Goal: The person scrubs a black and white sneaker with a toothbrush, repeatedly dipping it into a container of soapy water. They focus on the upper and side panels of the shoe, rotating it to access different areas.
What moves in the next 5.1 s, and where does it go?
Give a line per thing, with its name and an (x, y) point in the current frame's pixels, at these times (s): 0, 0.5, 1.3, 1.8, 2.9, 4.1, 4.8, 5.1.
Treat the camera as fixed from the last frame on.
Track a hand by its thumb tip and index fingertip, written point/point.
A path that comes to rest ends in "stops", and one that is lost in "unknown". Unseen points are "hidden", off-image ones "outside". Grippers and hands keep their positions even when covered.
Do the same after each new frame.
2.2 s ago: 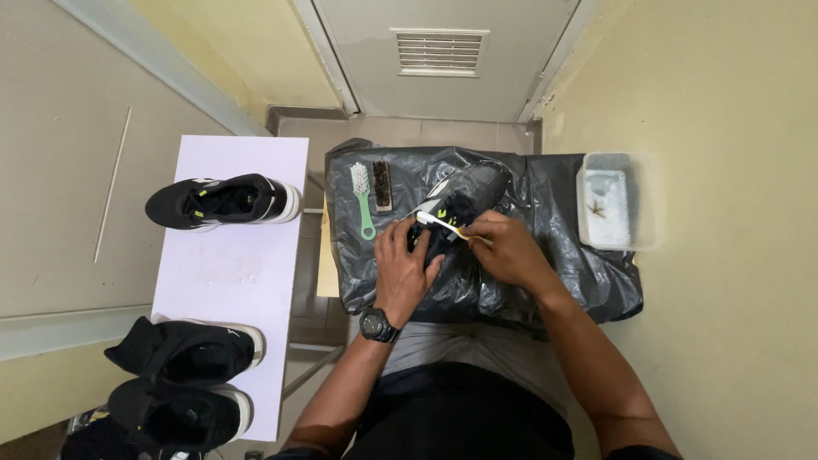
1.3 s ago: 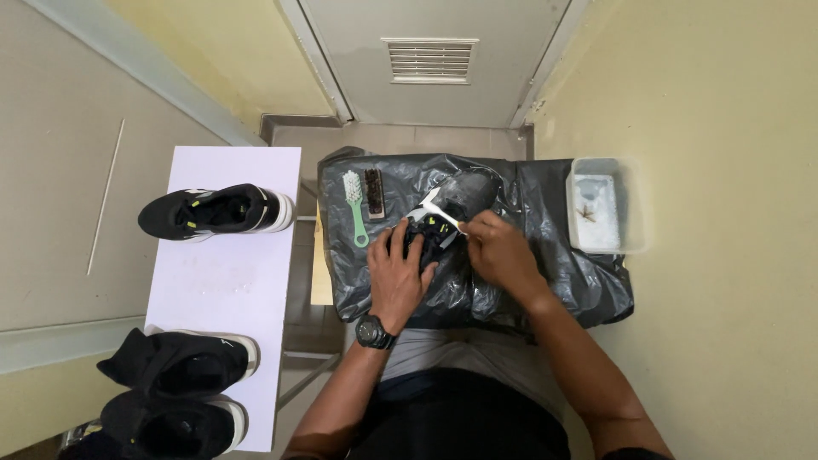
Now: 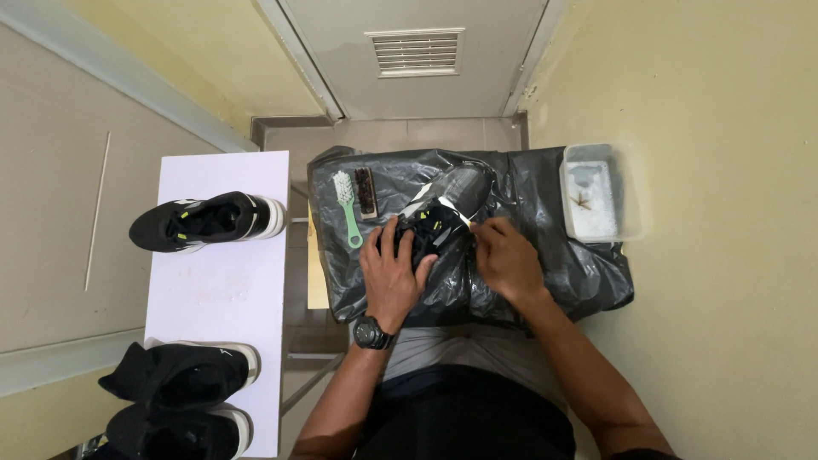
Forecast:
white and yellow toothbrush: (468, 221) (483, 209) (479, 221) (599, 190) (448, 239) (455, 234) (500, 193) (495, 198)
left hand: (433, 253)/(410, 232) (430, 256)/(411, 252) (427, 255)/(411, 249) (416, 275)/(362, 226) (397, 238)/(359, 214) (396, 239)/(363, 217) (398, 246)/(364, 220) (402, 251)/(369, 225)
right hand: (479, 240)/(470, 232) (496, 230)/(487, 219) (491, 243)/(481, 230) (609, 216)/(603, 200) (458, 258)/(453, 244) (466, 254)/(457, 244) (511, 214)/(502, 204) (502, 220)/(494, 206)

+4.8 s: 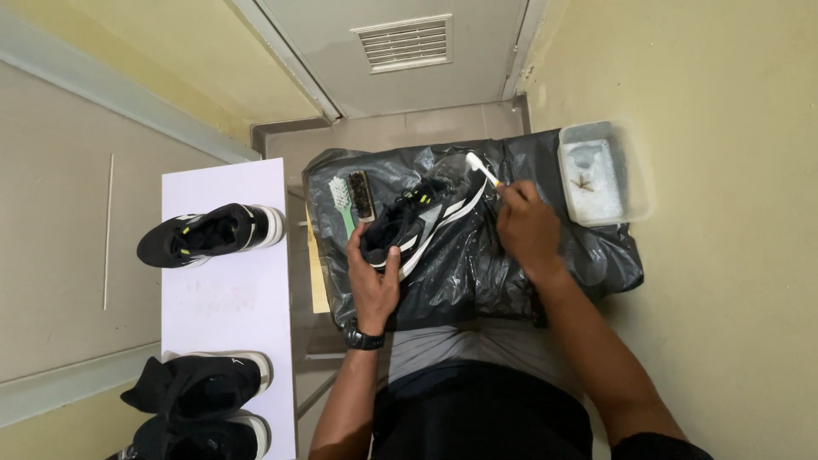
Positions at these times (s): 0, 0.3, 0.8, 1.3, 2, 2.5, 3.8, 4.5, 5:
black and white sneaker: (422, 211) (425, 213) (423, 212) (415, 210) (409, 208) (409, 203) (410, 197) (414, 202) (421, 202)
white and yellow toothbrush: (495, 181) (490, 187) (497, 188) (495, 186) (487, 184) (451, 216) (421, 246) (447, 205) (417, 256)
left hand: (392, 245)/(356, 221) (397, 250)/(362, 226) (390, 249)/(355, 224) (377, 240)/(342, 222) (358, 228)/(331, 216) (366, 228)/(340, 218) (348, 227)/(344, 216) (352, 230)/(360, 222) (357, 235)/(374, 236)
right hand: (508, 203)/(498, 193) (499, 210)/(491, 195) (507, 208)/(501, 198) (507, 205)/(498, 195) (497, 204)/(490, 192) (463, 238)/(454, 227) (436, 265)/(425, 258) (461, 222)/(453, 212) (430, 274)/(421, 267)

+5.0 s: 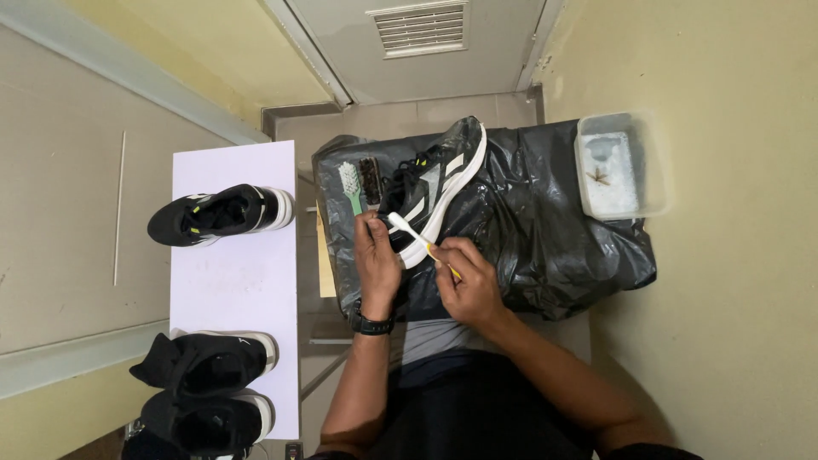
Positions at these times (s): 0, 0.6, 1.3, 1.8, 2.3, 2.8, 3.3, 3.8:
white and yellow toothbrush: (426, 243) (469, 187) (456, 215) (472, 178) (457, 219) (491, 164) (484, 174) (483, 184)
left hand: (366, 219)/(383, 221) (372, 227)/(387, 232) (389, 232)/(397, 240) (396, 237)/(402, 244) (392, 234)/(400, 243) (393, 235)/(400, 243) (391, 234)/(397, 241) (382, 232)/(391, 238)
right hand: (439, 262)/(429, 254) (484, 209)/(475, 198) (471, 233)/(463, 226) (488, 201)/(477, 190) (473, 237)/(467, 231) (506, 183)/(495, 174) (497, 197)/(487, 187) (500, 204)/(491, 190)

